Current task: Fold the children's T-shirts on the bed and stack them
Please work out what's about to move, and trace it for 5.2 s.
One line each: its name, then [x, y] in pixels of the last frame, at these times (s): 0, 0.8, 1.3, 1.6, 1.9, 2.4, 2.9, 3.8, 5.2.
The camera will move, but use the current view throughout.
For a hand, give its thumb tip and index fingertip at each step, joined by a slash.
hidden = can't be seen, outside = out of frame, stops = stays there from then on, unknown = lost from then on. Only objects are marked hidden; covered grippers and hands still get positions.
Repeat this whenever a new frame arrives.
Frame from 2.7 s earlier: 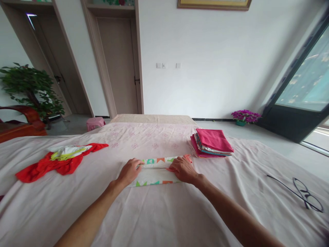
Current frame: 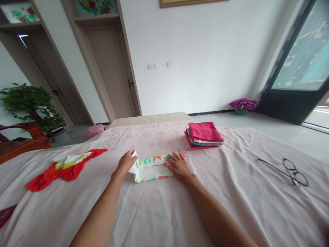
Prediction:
white patterned shirt with orange trim: [156, 168] [165, 167] [163, 166] [160, 167] [159, 168] [148, 170] [154, 170] [165, 169] [174, 147]
left hand: [135, 157]/[135, 156] [155, 156]/[155, 159] [165, 167]/[163, 158] [146, 161]/[142, 156] [150, 162]/[148, 165] [136, 164]/[135, 163] unknown
right hand: [167, 164]/[165, 160] [169, 163]/[166, 161] [170, 161]/[168, 158] [171, 160]/[169, 153] [163, 169]/[161, 158] [152, 179]/[150, 170] [179, 152]/[175, 150] [165, 161]/[163, 154] [177, 137]/[180, 139]

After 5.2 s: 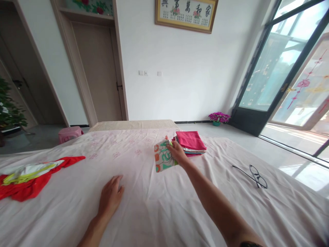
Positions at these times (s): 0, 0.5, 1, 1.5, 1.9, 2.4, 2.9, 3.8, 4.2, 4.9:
white patterned shirt with orange trim: [165, 155] [188, 137] [186, 139] stops
white DAISY shirt with lime trim: [30, 172] [30, 172] [30, 172] [30, 172] [30, 172] [33, 169] [68, 172] [128, 178] [125, 179] [135, 180]
left hand: [121, 185]/[122, 177] [123, 183]/[124, 176] [123, 183]/[125, 176] [115, 181]/[119, 171] [59, 177]/[59, 170] [42, 177]/[40, 179] unknown
right hand: [167, 145]/[169, 146] [191, 129]/[193, 133] [187, 131]/[189, 126] [174, 138]/[174, 133] [152, 171]/[150, 166] [152, 172]/[149, 168] [153, 172]/[149, 168] [152, 175]/[148, 172] [142, 188]/[140, 176] [155, 164]/[154, 164]

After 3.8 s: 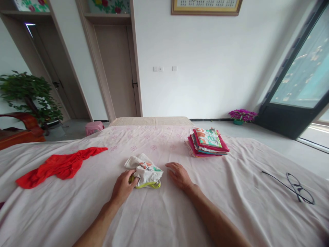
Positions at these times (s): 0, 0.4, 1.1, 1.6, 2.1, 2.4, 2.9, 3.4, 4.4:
white DAISY shirt with lime trim: [145, 172] [144, 173] [152, 174] [150, 175] [150, 172] [151, 172] [150, 151] [130, 132] [150, 165]
left hand: [136, 177]/[136, 171] [135, 176]/[137, 174] [134, 172]/[137, 173] [134, 179]/[133, 170] [130, 173]/[128, 170] [132, 174]/[131, 174] [119, 143]/[118, 145] [96, 107]/[93, 107] [122, 169]/[130, 165]
right hand: [169, 171]/[165, 168] [160, 184]/[158, 171] [172, 161]/[170, 161] [157, 188]/[156, 182] [172, 164]/[171, 164] [171, 166]/[171, 161] [187, 139]/[184, 140] [159, 115]/[156, 113] [174, 172]/[171, 172]

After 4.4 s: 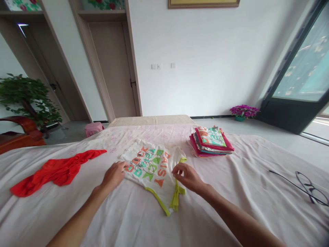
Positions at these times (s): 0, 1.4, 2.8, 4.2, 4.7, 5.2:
white DAISY shirt with lime trim: [151, 168] [146, 131] [154, 170] stops
right hand: [176, 175]/[174, 175] [189, 128]/[187, 127] [163, 162]/[165, 153] [184, 164]/[181, 158] [185, 170]/[181, 168] [209, 193]/[192, 188]

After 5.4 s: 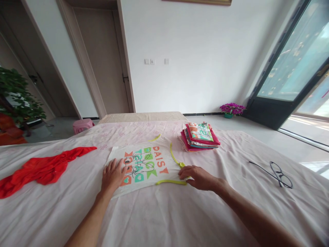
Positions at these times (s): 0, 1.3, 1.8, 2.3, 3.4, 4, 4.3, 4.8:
white DAISY shirt with lime trim: [144, 165] [144, 164] [142, 166] [143, 166] [138, 165] [138, 157] [140, 157] [141, 157]
left hand: [125, 167]/[122, 160] [125, 167]/[122, 160] [125, 167]/[122, 160] [125, 167]/[122, 159] [100, 190]/[103, 190] [108, 160]/[108, 162] [111, 160]/[110, 161] [110, 174]/[117, 171]
right hand: [190, 181]/[180, 181] [172, 149]/[171, 150] [166, 139]/[169, 137] [158, 144]/[156, 144] [175, 168]/[174, 170] [170, 152]/[169, 155] [168, 150]/[169, 151] [170, 161]/[166, 162]

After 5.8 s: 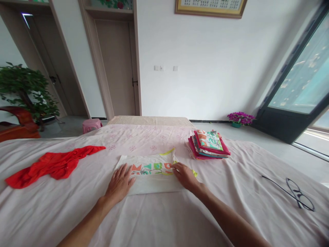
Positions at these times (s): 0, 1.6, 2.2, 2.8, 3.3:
white DAISY shirt with lime trim: [152, 174] [150, 175] [149, 179] [149, 180] [151, 179]
left hand: [133, 179]/[132, 167] [124, 158]/[124, 151] [114, 173]/[119, 171] [105, 179]/[114, 179] [146, 175]/[146, 166]
right hand: [174, 169]/[170, 167] [170, 157]/[168, 153] [178, 166]/[173, 166] [184, 169]/[174, 170] [160, 174]/[161, 163]

